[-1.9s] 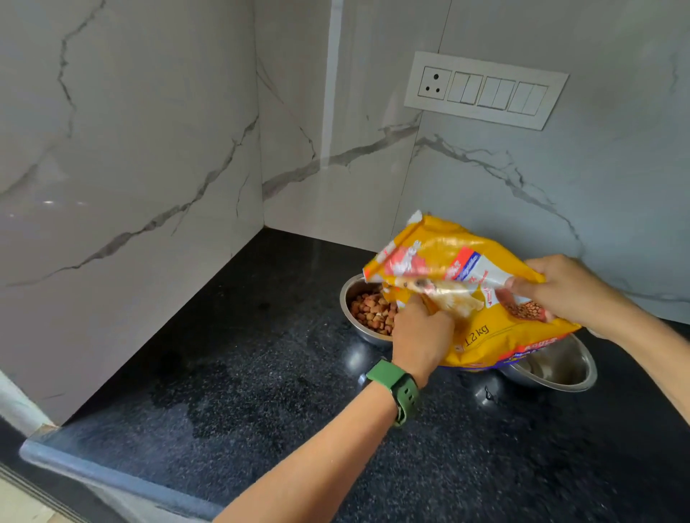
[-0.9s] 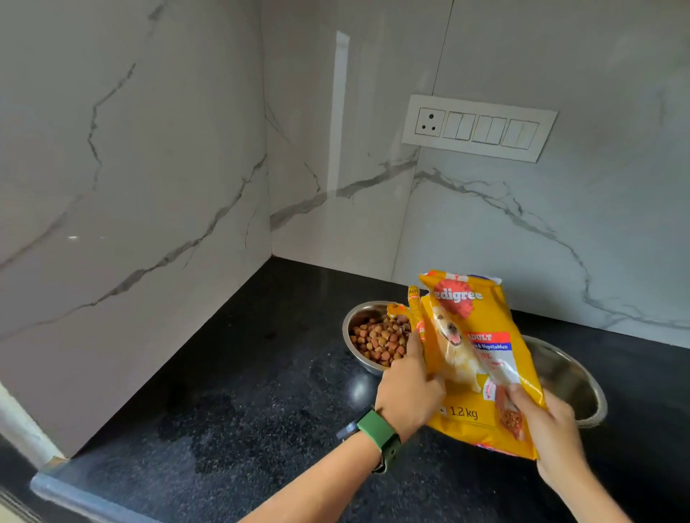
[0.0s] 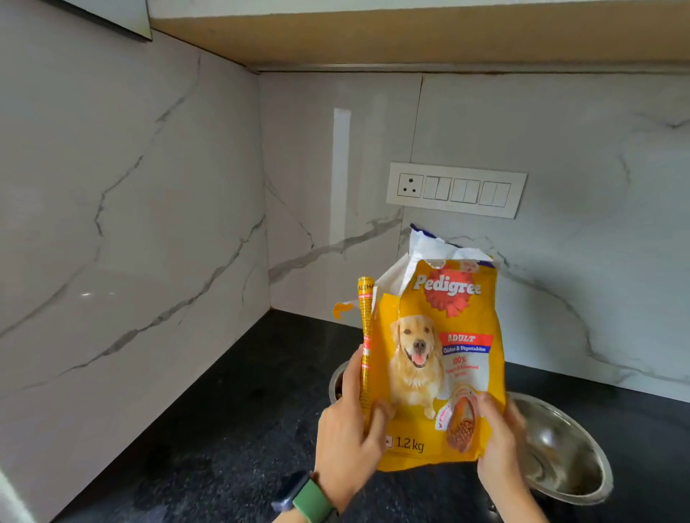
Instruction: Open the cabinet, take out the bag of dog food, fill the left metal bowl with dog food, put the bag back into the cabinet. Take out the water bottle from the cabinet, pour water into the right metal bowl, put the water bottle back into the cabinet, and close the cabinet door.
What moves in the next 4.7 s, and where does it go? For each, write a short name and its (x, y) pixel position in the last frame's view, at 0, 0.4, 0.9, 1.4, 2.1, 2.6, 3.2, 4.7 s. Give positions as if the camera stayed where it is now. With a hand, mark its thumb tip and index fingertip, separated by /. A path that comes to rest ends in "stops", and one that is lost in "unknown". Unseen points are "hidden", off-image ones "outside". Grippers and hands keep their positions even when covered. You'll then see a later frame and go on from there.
yellow Pedigree dog food bag: (433, 350) (417, 316) (398, 262) (278, 73) outside outside outside hidden
left hand: (387, 402)/(378, 350) (372, 361)/(361, 323) (343, 301)/(354, 305) (142, 16)/(147, 72) outside outside outside outside
right hand: (473, 396)/(469, 384) (460, 363)/(452, 345) (463, 287)/(454, 263) (354, 69)/(364, 10) outside outside outside outside

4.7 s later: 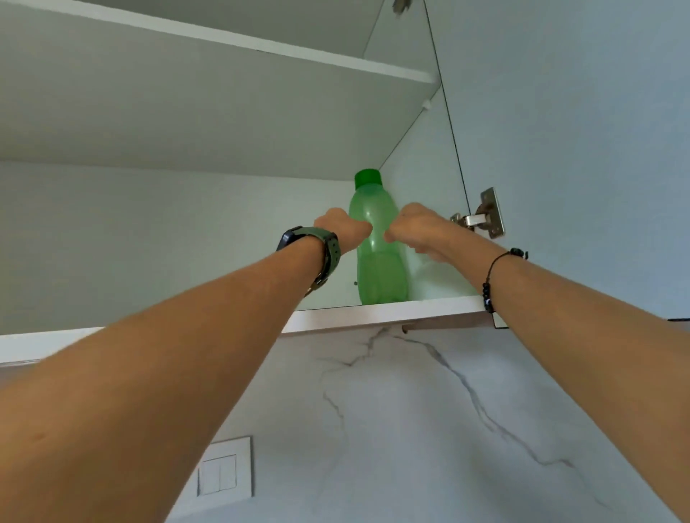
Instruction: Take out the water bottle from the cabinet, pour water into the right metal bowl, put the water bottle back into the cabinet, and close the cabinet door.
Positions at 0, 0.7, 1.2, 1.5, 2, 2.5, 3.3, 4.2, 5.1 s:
green plastic water bottle: (378, 243) (380, 238) (359, 196) (330, 194) outside hidden hidden hidden hidden
green bottle cap: (368, 178) (371, 172) (347, 77) (308, 20) (145, 503) outside hidden hidden hidden
left hand: (363, 227)/(353, 234) (388, 240)/(364, 246) (375, 194)/(342, 203) (353, 188)/(318, 202) outside unknown
right hand: (385, 235)/(391, 228) (366, 263)/(383, 248) (340, 220)/(363, 209) (302, 224)/(363, 199) outside unknown

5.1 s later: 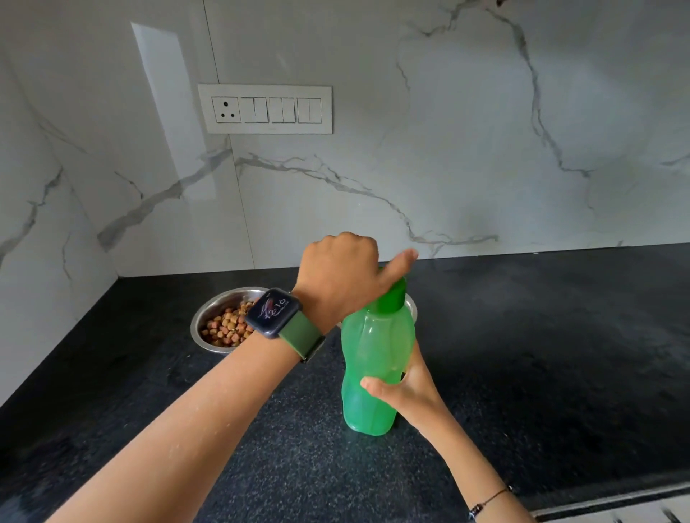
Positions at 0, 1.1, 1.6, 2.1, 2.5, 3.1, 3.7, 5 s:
green bottle cap: (390, 291) (385, 285) (383, 287) (385, 287) (386, 285) (384, 285) (382, 287) (296, 348)
left hand: (414, 248)/(360, 267) (418, 308)/(394, 243) (388, 304)/(399, 254) (387, 317)/(382, 256) (409, 309)/(381, 256) (410, 300)/(382, 266) (368, 298)/(374, 254) (302, 336)/(300, 325)

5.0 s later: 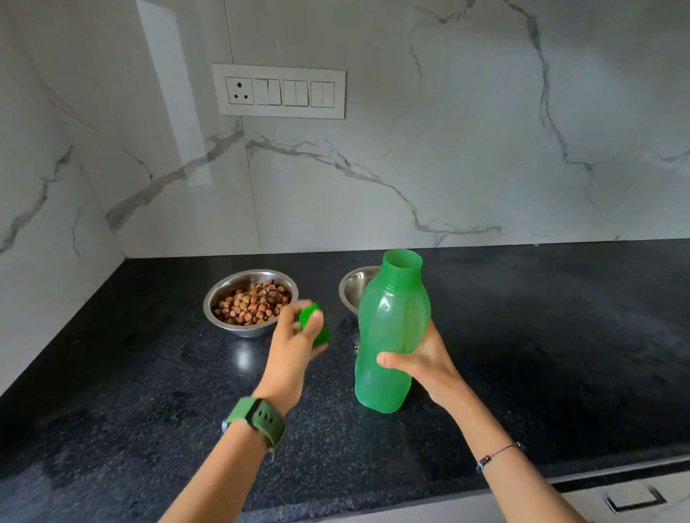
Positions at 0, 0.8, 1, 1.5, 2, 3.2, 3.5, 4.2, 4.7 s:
green plastic water bottle: (391, 336) (460, 309) (472, 316) (486, 321) (490, 321) (495, 313) (498, 313) (500, 310) (501, 305)
green bottle cap: (314, 324) (339, 377) stops
left hand: (320, 312)/(318, 302) (345, 391)/(335, 377) (349, 390)/(328, 361) (348, 391)/(320, 356) stops
right hand: (379, 363)/(388, 310) (435, 327)/(452, 268) (448, 333)/(463, 273) (463, 342)/(471, 274) (466, 342)/(471, 274) (469, 336)/(470, 270) (470, 336)/(472, 269) (472, 335)/(472, 265) (473, 330)/(472, 259)

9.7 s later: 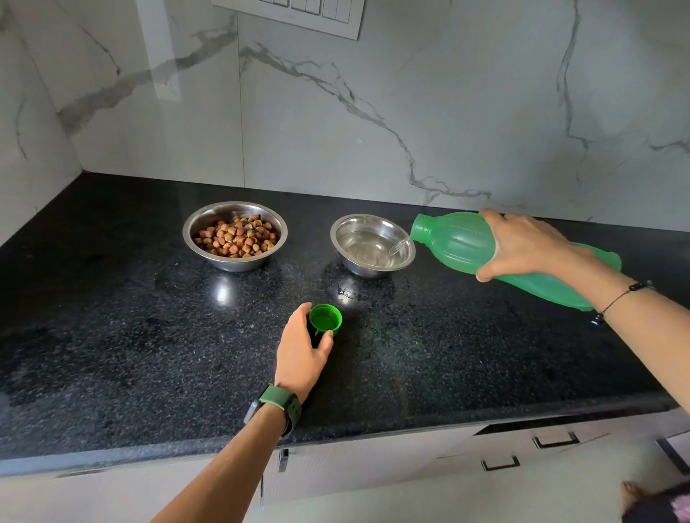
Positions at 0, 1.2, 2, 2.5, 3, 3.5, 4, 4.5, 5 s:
green plastic water bottle: (510, 259) (421, 279) (395, 279) (398, 274) (397, 277) stops
green bottle cap: (325, 319) (335, 324) (438, 144) (442, 181) (432, 197) (425, 204) stops
left hand: (330, 333)/(309, 301) (347, 330)/(320, 294) (453, 168)/(431, 116) (465, 194)/(441, 136) (456, 215)/(427, 181) (396, 210)/(414, 169) (404, 202)/(399, 173) (392, 198)/(384, 174) (404, 204)/(400, 181)
right hand: (475, 282)/(480, 211) (396, 284)/(432, 245) (369, 293)/(410, 253) (369, 290)/(412, 254) (368, 292)/(412, 256) (365, 291)/(411, 258) (362, 292)/(411, 257) (361, 294)/(410, 257) (359, 297)/(408, 255)

